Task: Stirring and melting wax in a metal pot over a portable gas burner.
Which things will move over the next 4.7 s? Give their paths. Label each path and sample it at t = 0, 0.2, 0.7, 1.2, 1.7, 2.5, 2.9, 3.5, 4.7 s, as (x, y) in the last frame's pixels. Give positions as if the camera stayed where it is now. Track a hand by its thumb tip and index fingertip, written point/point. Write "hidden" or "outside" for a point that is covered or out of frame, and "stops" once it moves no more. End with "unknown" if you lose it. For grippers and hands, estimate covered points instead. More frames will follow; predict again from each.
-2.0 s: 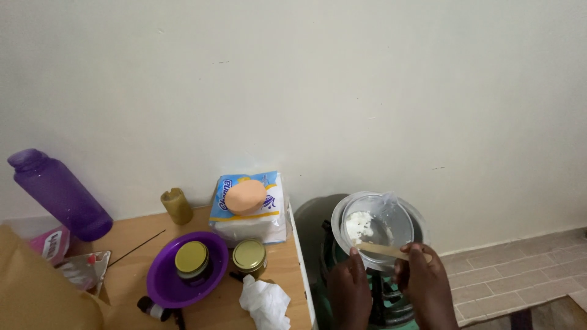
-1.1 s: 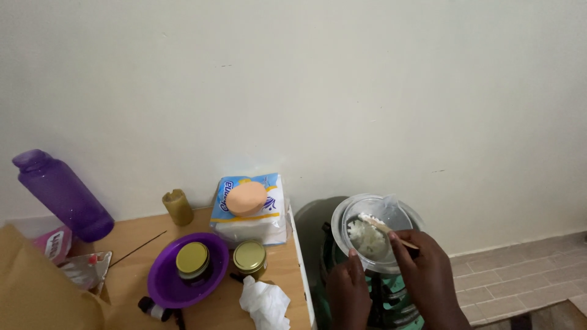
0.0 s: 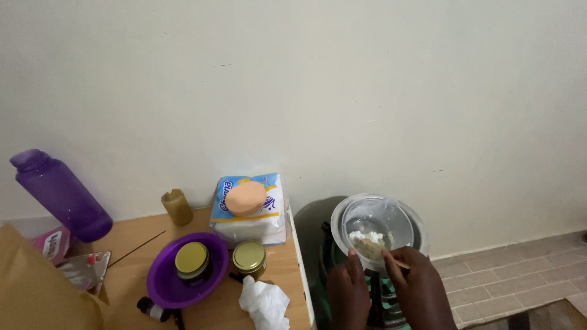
wooden stirring stick: (385, 254) (391, 249) (384, 260) (374, 251) (387, 254) (392, 265) stops
crumpled white tissue: (265, 303) (265, 303) (265, 303) (265, 303) (265, 303) (259, 305) outside outside outside
clear plastic measuring jug with wax: (377, 230) (379, 230) (377, 229) (376, 229) (383, 234) (388, 244) stops
left hand: (353, 249)/(366, 281) (352, 249)/(369, 278) (354, 250)/(369, 277) (353, 251)/(367, 281) (348, 258)/(345, 260) outside/(271, 315) outside/(248, 326) outside outside/(211, 325)
right hand: (385, 254)/(387, 266) (391, 251)/(393, 258) (381, 256)/(386, 270) (373, 266)/(375, 266) (390, 266)/(394, 257) outside/(389, 317) (255, 329)/(251, 310) outside outside

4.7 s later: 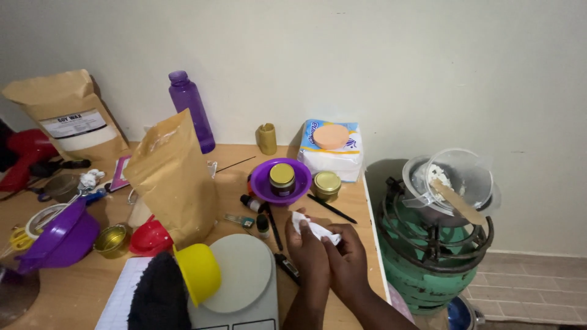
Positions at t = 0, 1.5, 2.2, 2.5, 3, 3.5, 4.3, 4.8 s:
crumpled white tissue: (316, 229) (328, 246) (334, 235) (338, 230) (350, 231) (330, 238) (324, 233) (320, 230)
left hand: (300, 223)/(302, 211) (329, 227)/(320, 218) (314, 226)/(315, 221) (319, 224)/(320, 218) (328, 223)/(326, 219) (332, 217)/(325, 210) (293, 223)/(305, 235) (312, 223)/(305, 226)
right hand: (326, 237)/(326, 229) (328, 239)/(331, 220) (317, 242)/(320, 226) (337, 227)/(337, 213) (345, 224)/(333, 226) (342, 231)/(341, 223) (335, 235)/(332, 232) (334, 237)/(331, 236)

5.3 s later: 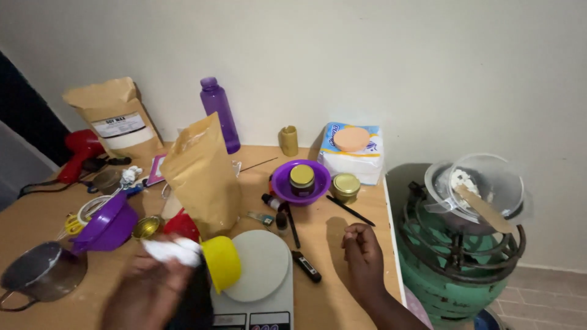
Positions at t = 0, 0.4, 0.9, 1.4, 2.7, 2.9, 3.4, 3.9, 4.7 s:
wooden stirring stick: (483, 209) (483, 209) (483, 209) (483, 209) (483, 209) (485, 195) (473, 185) (502, 185) (496, 199)
crumpled white tissue: (172, 251) (121, 254) (125, 251) (141, 254) hidden hidden hidden hidden hidden
clear plastic measuring jug with wax: (485, 188) (485, 188) (485, 188) (485, 188) (485, 188) (485, 188) (472, 189) (468, 190) (473, 191)
left hand: (179, 267)/(184, 249) (133, 249)/(118, 251) (134, 243)/(122, 259) (134, 245)/(127, 257) (441, 197)/(423, 193) (444, 196)/(428, 197) (452, 206)/(436, 209) (446, 205)/(441, 214) (439, 199)/(449, 216)
right hand: (349, 235)/(346, 234) (344, 237)/(339, 239) (345, 243)/(341, 240) (345, 242)/(340, 241) (500, 221)/(509, 221) (501, 209)/(501, 208) (492, 185)/(479, 181) (515, 182)/(502, 183) (517, 192)/(503, 197)

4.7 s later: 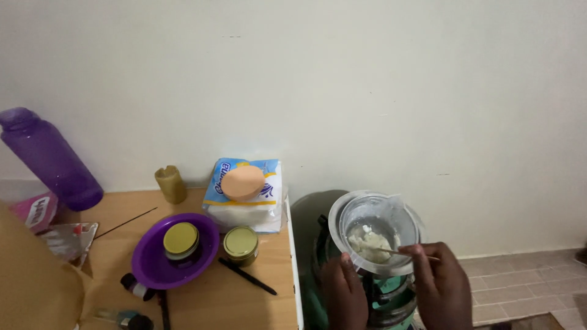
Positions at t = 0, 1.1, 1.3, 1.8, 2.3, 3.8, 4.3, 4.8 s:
wooden stirring stick: (398, 252) (386, 259) (375, 262) (377, 258) (390, 239) (398, 234) (400, 241) (411, 245)
left hand: (343, 255)/(356, 269) (351, 255)/(362, 268) (353, 253)/(367, 277) (353, 256)/(363, 278) (354, 257)/(361, 277) (353, 255)/(363, 278) (355, 255)/(364, 277) (356, 258)/(360, 280)
right hand: (417, 248)/(404, 252) (402, 250)/(390, 257) (380, 258)/(375, 263) (385, 255)/(381, 256) (410, 237)/(402, 243) (410, 237)/(402, 240) (412, 237)/(403, 239) (433, 243)/(420, 247)

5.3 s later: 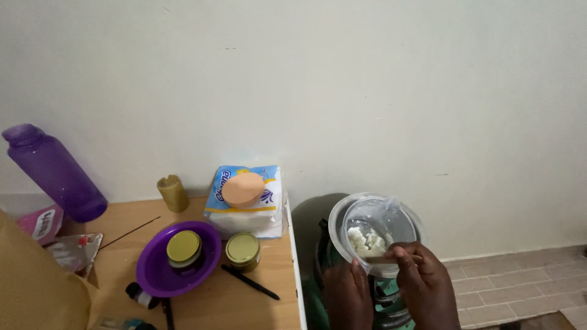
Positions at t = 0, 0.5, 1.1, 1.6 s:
wooden stirring stick: (389, 259) (395, 256) (393, 233) (387, 249)
right hand: (399, 249)/(389, 261) (397, 249)/(395, 257) (408, 230)/(400, 235) (402, 240)/(396, 249)

